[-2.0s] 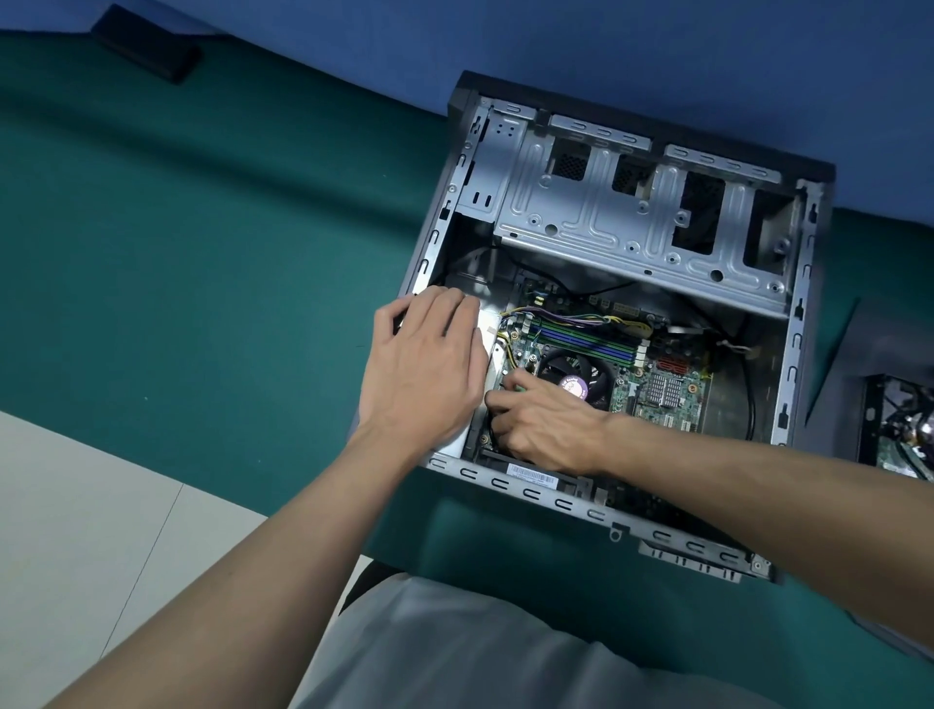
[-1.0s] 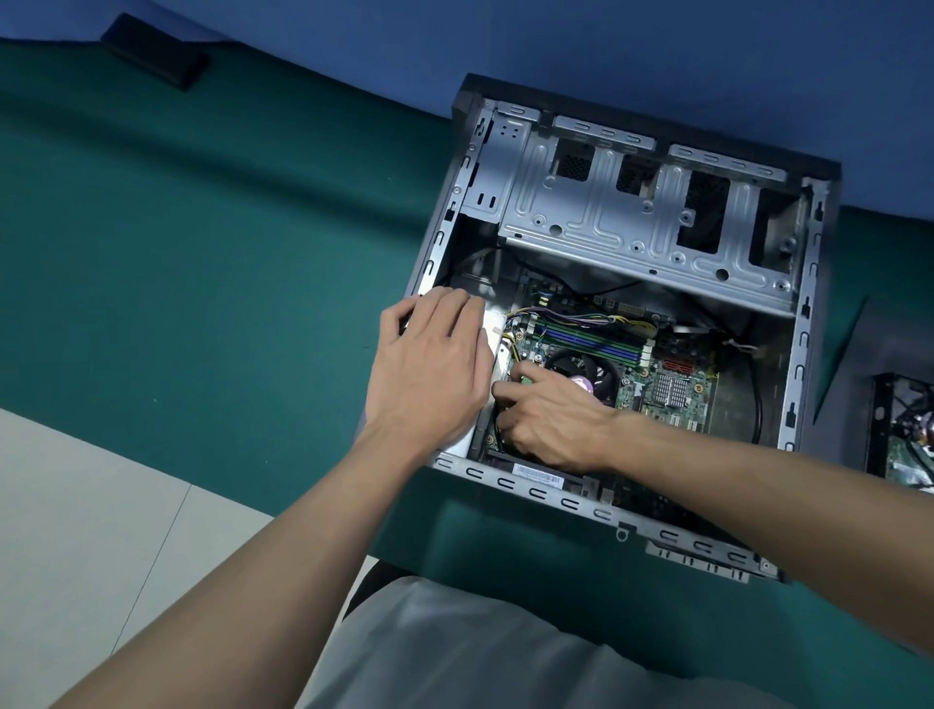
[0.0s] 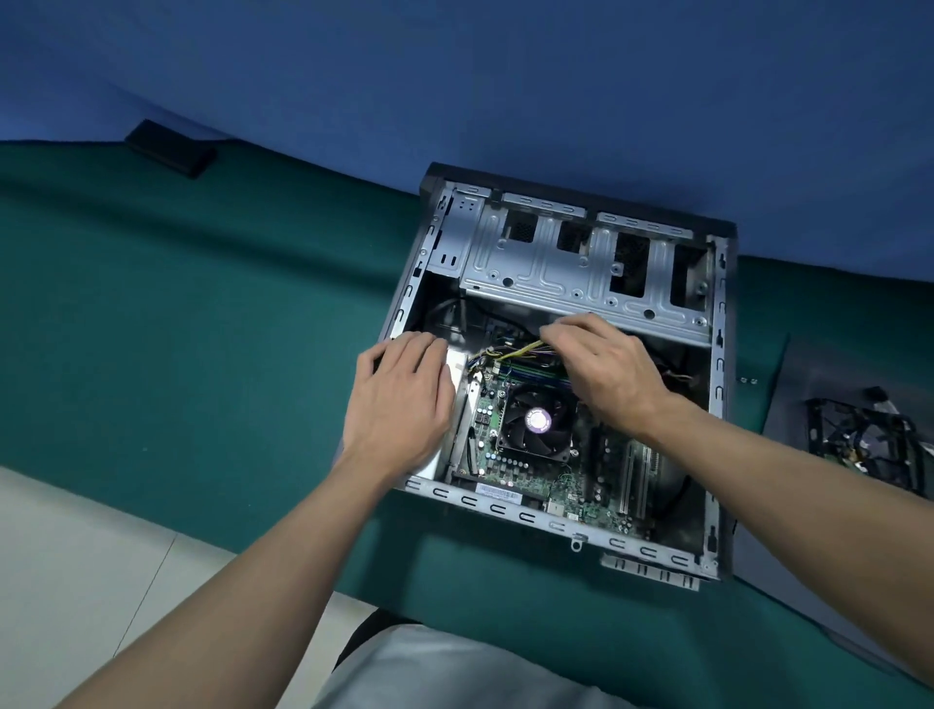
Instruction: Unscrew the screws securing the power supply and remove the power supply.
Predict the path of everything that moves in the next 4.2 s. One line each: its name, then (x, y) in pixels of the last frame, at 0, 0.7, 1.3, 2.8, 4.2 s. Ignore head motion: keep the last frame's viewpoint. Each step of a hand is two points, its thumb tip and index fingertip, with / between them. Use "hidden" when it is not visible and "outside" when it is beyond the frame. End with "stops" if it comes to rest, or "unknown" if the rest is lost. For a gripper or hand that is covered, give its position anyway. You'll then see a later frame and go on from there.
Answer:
grey metal power supply unit with cables: (435, 409) (435, 409) (413, 408) (424, 377) (469, 384)
left hand: (441, 369)/(439, 350) (424, 483)/(406, 389) (371, 471)/(377, 393) (392, 382)/(367, 348) (427, 374)/(373, 360)
right hand: (581, 354)/(552, 338) (473, 413)/(481, 385) (411, 489)/(448, 417) (402, 452)/(417, 310) (422, 389)/(444, 325)

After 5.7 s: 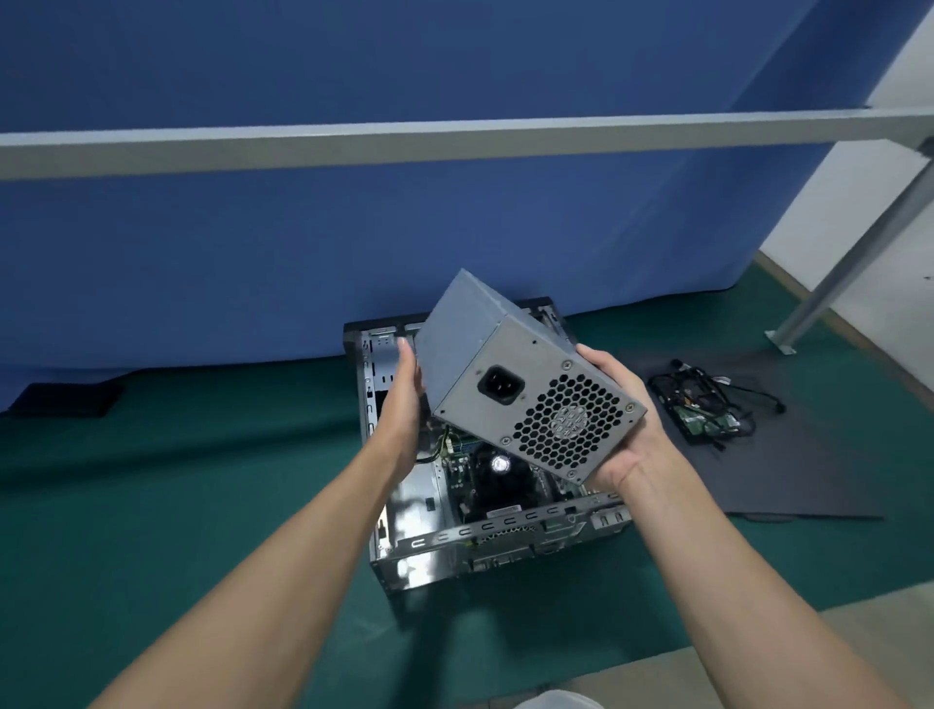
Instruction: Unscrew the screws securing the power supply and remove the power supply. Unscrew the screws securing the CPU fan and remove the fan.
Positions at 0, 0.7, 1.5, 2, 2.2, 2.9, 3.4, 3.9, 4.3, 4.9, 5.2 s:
grey metal power supply unit with cables: (522, 380) (665, 366) (794, 473) (765, 461) (742, 449) (714, 432) (723, 422) (730, 427) stops
yellow-handled screwdriver: hidden (631, 463) (631, 463) (631, 463) (631, 463) (631, 463) (631, 463) (622, 457) (611, 457) (638, 400) (615, 381)
left hand: (401, 335)/(456, 354) (704, 322)/(634, 340) (785, 512)/(832, 459) (800, 514)/(776, 437) (762, 494)/(754, 428) (707, 483)/(724, 419) (702, 464)/(714, 412) (570, 464)/(542, 500) (560, 474)/(542, 489) (563, 477)/(544, 501) (563, 480)/(544, 496)
right hand: (570, 351)/(555, 385) (722, 350)/(673, 362) (835, 450)/(829, 458) (805, 464)/(827, 472) (784, 453)/(795, 461) (766, 429)/(767, 453) (764, 415)/(766, 399) (642, 473)/(633, 467) (651, 481)/(631, 459) (649, 398)/(650, 395) (619, 380)/(627, 371)

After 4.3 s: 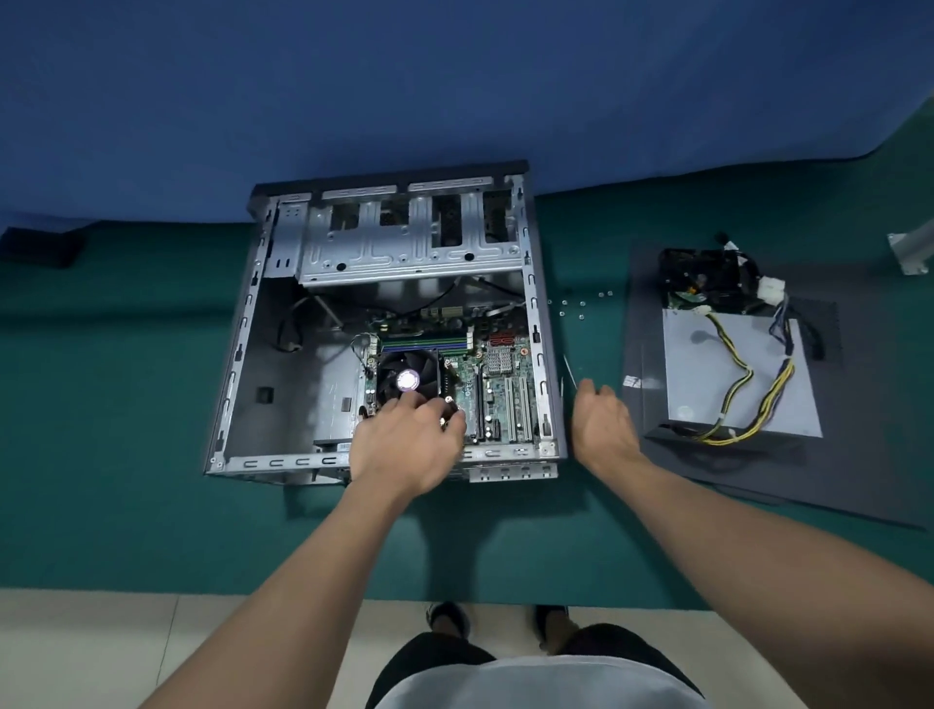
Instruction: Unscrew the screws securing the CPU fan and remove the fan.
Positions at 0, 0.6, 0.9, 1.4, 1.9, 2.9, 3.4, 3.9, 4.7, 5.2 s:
yellow-handled screwdriver: (574, 383) (602, 326) (547, 303) (465, 311) (468, 317) (443, 340) (450, 339) (464, 332) (462, 344) (478, 334)
left hand: (456, 409)/(446, 417) (452, 415)/(439, 432) (451, 419)/(439, 428) (431, 399)/(399, 337) (458, 401)/(438, 340) (460, 385)/(437, 355) stops
right hand: (601, 425)/(588, 393) (598, 331)/(607, 325) (526, 308)/(539, 296) (440, 303)/(456, 292) (447, 303)/(455, 295) (415, 308)/(440, 312) (429, 321)/(456, 328) (449, 308)/(450, 318) (453, 321)/(462, 335) (453, 320)/(456, 330)

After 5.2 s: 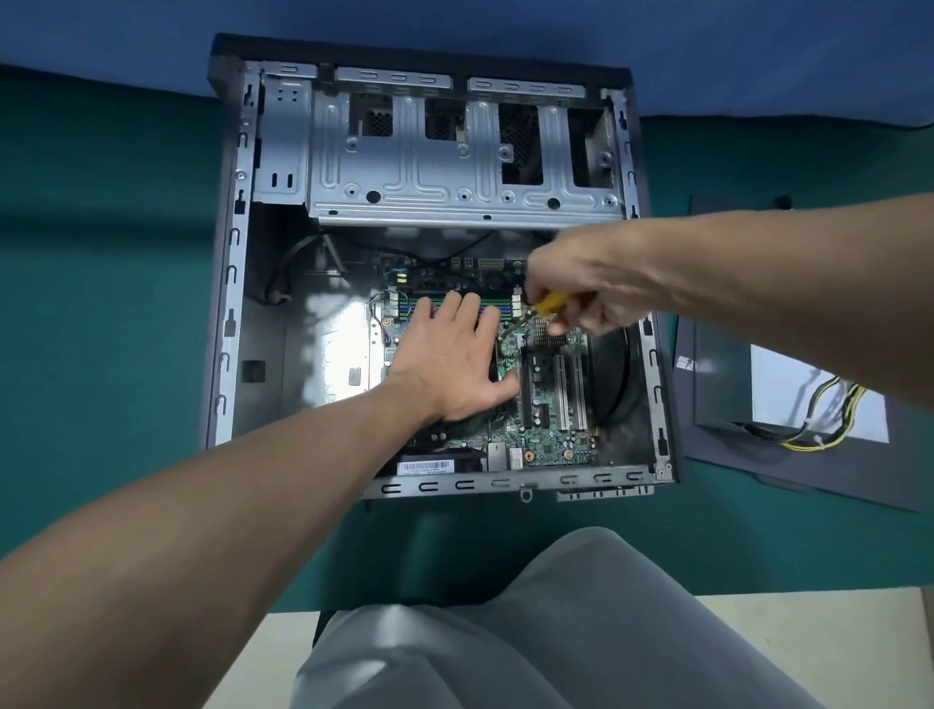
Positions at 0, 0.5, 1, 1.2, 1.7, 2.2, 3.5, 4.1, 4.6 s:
yellow-handled screwdriver: (546, 306) (531, 313) (515, 321) (515, 321) hidden hidden (528, 322) (535, 303) (534, 300)
right hand: (534, 292)/(539, 307) (514, 313)/(535, 316) (531, 300)/(556, 309) (527, 303)/(550, 311) (516, 316)/(527, 322) (524, 320)/(526, 323) (515, 313)/(515, 321) (538, 286)/(540, 302) (510, 279)/(520, 302)

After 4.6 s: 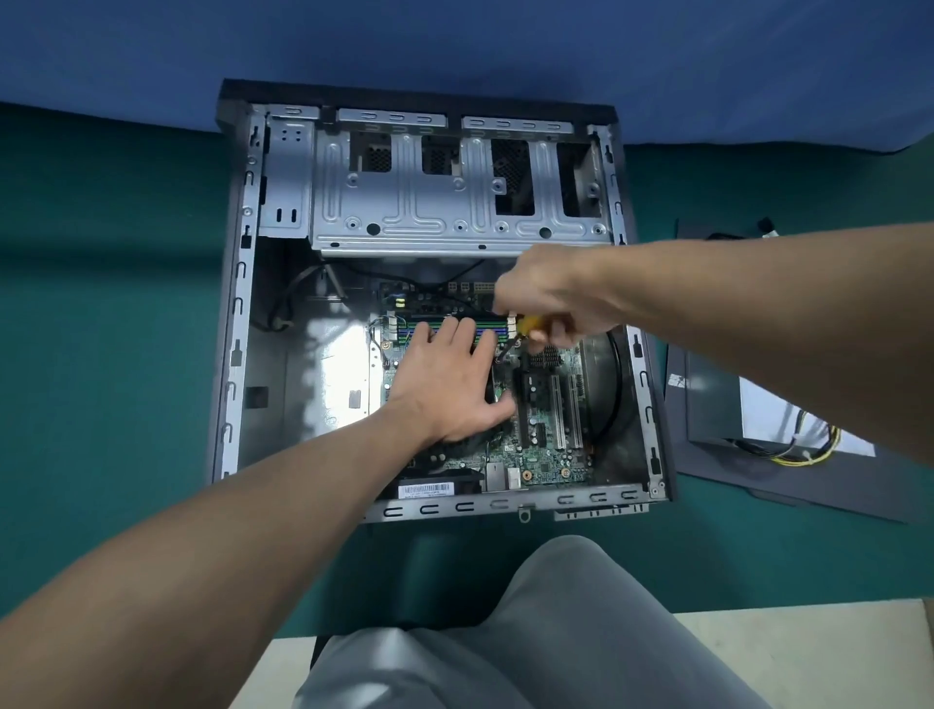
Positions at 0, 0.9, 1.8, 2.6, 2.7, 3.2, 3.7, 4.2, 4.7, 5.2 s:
yellow-handled screwdriver: (528, 325) hidden hidden (508, 347) hidden hidden hidden (517, 346) (523, 343) (529, 340)
left hand: (514, 391)/(474, 345) (515, 395)/(478, 340) (513, 395)/(477, 341) (512, 392)/(473, 347) (511, 391)/(474, 346) (517, 393)/(479, 343) (513, 394)/(477, 342) (528, 396)/(462, 353) (500, 426)/(477, 333) (503, 421)/(482, 322)
right hand: (505, 306)/(515, 327) (523, 338)/(523, 347) (498, 313)/(512, 322) (522, 326)/(550, 333) (502, 327)/(523, 333) (505, 343)/(519, 348) (518, 333)/(524, 346) (511, 307)/(521, 322) (493, 343)/(496, 344) (533, 317)/(528, 339)

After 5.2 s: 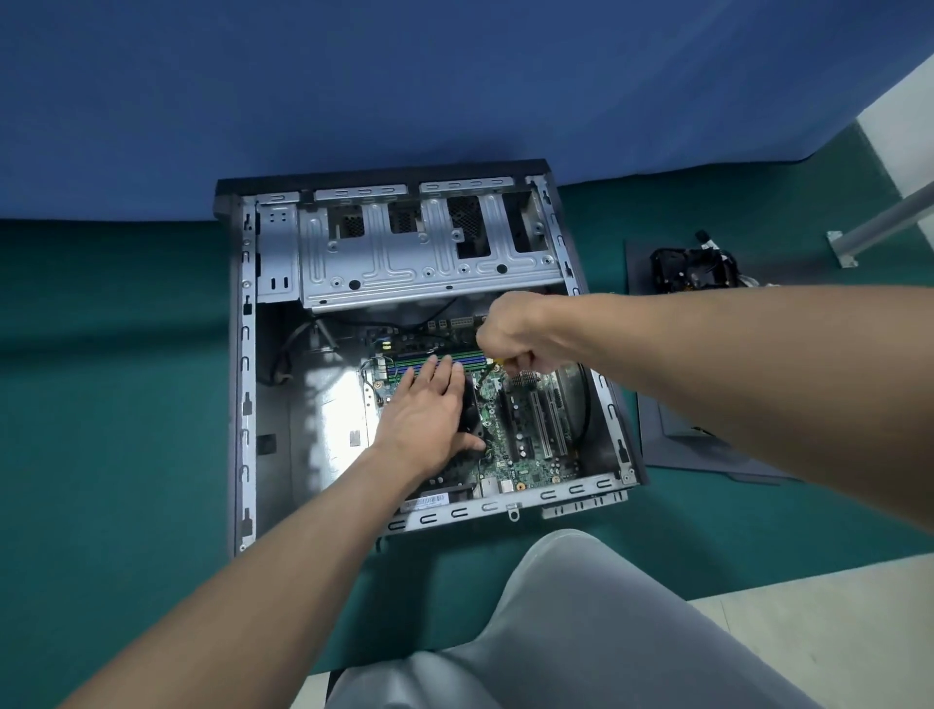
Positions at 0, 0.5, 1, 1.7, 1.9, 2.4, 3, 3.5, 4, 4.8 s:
yellow-handled screwdriver: (499, 361) (489, 363) (483, 373) (496, 357) (500, 353) (481, 380) (483, 373) (485, 367) (507, 355) (491, 370)
right hand: (500, 341)/(499, 361) (466, 341)/(490, 360) (488, 355)/(497, 357) (455, 357)/(477, 346) (490, 346)/(490, 348) (480, 360)/(495, 355) (464, 370)/(460, 364) (498, 345)/(505, 355) (497, 343)/(497, 364) (497, 347)/(504, 360)

